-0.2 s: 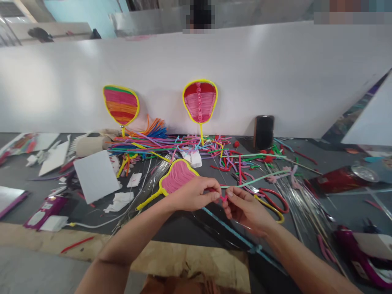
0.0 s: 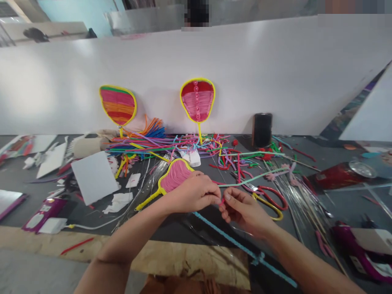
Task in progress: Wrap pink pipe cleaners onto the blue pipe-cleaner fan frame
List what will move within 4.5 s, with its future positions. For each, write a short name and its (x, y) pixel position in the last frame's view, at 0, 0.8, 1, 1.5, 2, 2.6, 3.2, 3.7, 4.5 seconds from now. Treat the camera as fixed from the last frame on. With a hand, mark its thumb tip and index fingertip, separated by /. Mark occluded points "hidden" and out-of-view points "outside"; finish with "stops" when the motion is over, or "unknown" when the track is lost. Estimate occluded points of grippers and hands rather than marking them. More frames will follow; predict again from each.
wire fan frame with blue pipe-cleaner stem and pink wrapping: (233, 241) (231, 243) (227, 236) (206, 220) (207, 221) (239, 243) (232, 221) (232, 223) (226, 205)
left hand: (220, 200)/(218, 204) (215, 204)/(216, 211) (211, 202)/(212, 205) (209, 199)/(212, 201) (211, 201)/(214, 203) (217, 199)/(217, 204) (212, 192)/(212, 196) (214, 191)/(214, 194) (214, 188)/(214, 192)
right hand: (225, 194)/(226, 201) (218, 206)/(217, 213) (225, 206)/(221, 201) (218, 208)/(213, 207) (219, 212)/(214, 213) (221, 204)/(221, 215) (229, 192)/(225, 196) (219, 212)/(220, 207) (226, 190)/(222, 189)

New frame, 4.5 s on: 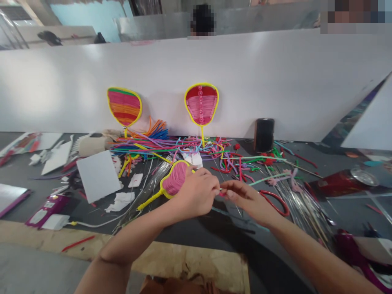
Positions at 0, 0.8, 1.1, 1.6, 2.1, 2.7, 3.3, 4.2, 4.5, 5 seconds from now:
wire fan frame with blue pipe-cleaner stem and pink wrapping: (228, 207) (224, 215) (223, 216) (235, 223) (231, 249) (231, 207) (225, 206) (216, 212) (215, 214) (221, 217)
left hand: (216, 190)/(216, 194) (215, 191)/(218, 195) (216, 190)/(217, 194) (219, 193)/(222, 198) (224, 195)/(229, 206) (220, 179)/(215, 183) (216, 183)/(211, 188) (208, 191)/(205, 190) (208, 193)/(204, 192) (210, 217)/(219, 199)
right hand: (228, 192)/(224, 191) (219, 198)/(222, 200) (220, 202)/(220, 200) (229, 201)/(223, 209) (234, 219)/(227, 220) (221, 193)/(220, 197) (219, 194)/(214, 194) (235, 192)/(231, 190) (241, 189)/(234, 186) (246, 187)/(241, 185)

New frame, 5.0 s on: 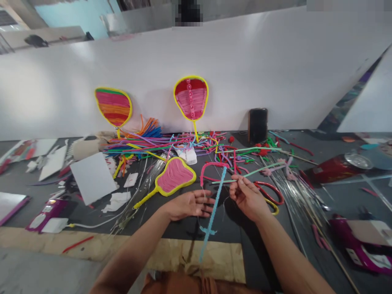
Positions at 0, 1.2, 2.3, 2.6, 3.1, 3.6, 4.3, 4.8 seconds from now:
wire fan frame with blue pipe-cleaner stem and pink wrapping: (214, 211) (207, 203) (205, 218) (216, 238) (219, 237) (218, 229) stops
pink fan with wavy yellow rim and handle: (174, 176) (174, 176) (174, 176) (174, 176) (174, 176) (174, 176) (176, 178) (162, 179)
left hand: (201, 212)/(212, 193) (210, 211)/(213, 199) (177, 200)/(182, 196) (215, 216)/(222, 209) (218, 222)/(225, 209) (180, 197)/(185, 188) (165, 181)/(162, 180) (157, 188)/(154, 178)
right hand: (238, 180)/(234, 178) (226, 192)/(216, 192) (216, 213)/(213, 208) (227, 227)/(222, 221) (232, 228)/(228, 221) (231, 230)/(226, 223) (251, 223)/(247, 218) (243, 221)/(235, 219)

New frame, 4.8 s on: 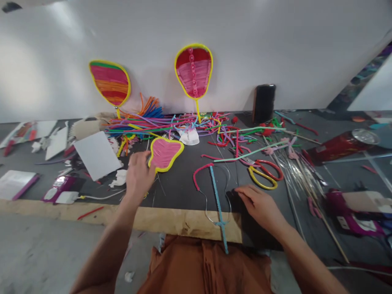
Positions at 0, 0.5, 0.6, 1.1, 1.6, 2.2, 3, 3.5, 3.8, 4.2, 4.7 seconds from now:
wire fan frame with blue pipe-cleaner stem and pink wrapping: (217, 199) (217, 201) (216, 200) (217, 196) (215, 203) (215, 200) (213, 198) (211, 199) (214, 187) (206, 189) (205, 196)
left hand: (159, 164)/(156, 155) (210, 200)/(220, 200) (210, 200)/(219, 199) (212, 167)/(218, 166) (211, 164)/(213, 160) (213, 162)/(215, 165) (220, 160)/(218, 162) (220, 163)/(216, 164) (212, 145)/(210, 149) (211, 148)/(208, 151) (212, 154)/(209, 156)
right hand: (241, 193)/(234, 191) (241, 193)/(224, 194) (242, 193)/(225, 194) (241, 182)/(233, 177) (225, 177)/(221, 168) (225, 161)/(220, 166) (227, 158)/(224, 163) (227, 162)/(222, 166) (231, 158)/(222, 159) (219, 174)/(218, 175) (224, 183)/(222, 186)

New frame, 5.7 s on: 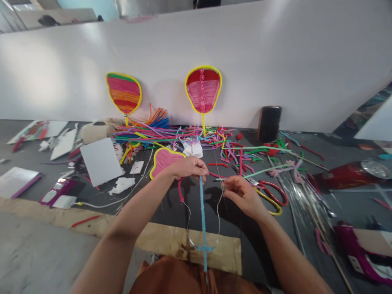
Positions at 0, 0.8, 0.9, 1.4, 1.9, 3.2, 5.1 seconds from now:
wire fan frame with blue pipe-cleaner stem and pink wrapping: (203, 218) (203, 223) (204, 222) (201, 221) (206, 221) (210, 224) (201, 204)
scissors with red and yellow handles: (266, 195) (266, 195) (266, 195) (266, 195) (266, 195) (266, 195) (301, 211)
left hand: (211, 175)/(207, 176) (212, 179)/(208, 180) (212, 179)/(208, 180) (209, 177)/(206, 178) (211, 180)/(208, 180) (220, 184)/(215, 181) (202, 169)/(201, 164)
right hand: (225, 193)/(225, 186) (226, 204)/(218, 208) (227, 204)/(219, 208) (230, 198)/(227, 190) (227, 195)/(225, 199) (219, 176)/(218, 183) (324, 216)/(299, 199)

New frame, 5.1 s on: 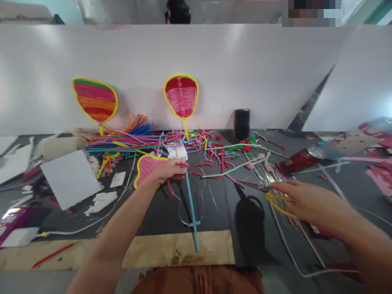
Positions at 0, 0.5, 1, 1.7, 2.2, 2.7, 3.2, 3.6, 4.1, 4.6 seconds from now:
wire fan frame with blue pipe-cleaner stem and pink wrapping: (192, 206) (191, 213) (195, 214) (200, 211) (204, 188) (200, 184) (193, 181) (193, 186) (192, 184) (188, 177)
left hand: (189, 172)/(187, 167) (187, 173)/(187, 172) (190, 177)/(193, 171) (192, 170)/(196, 171) (191, 154)/(193, 159) (196, 176)/(192, 179) (188, 173)/(185, 173) (179, 167)/(179, 167) (188, 179)/(189, 174) (190, 178)/(183, 171)

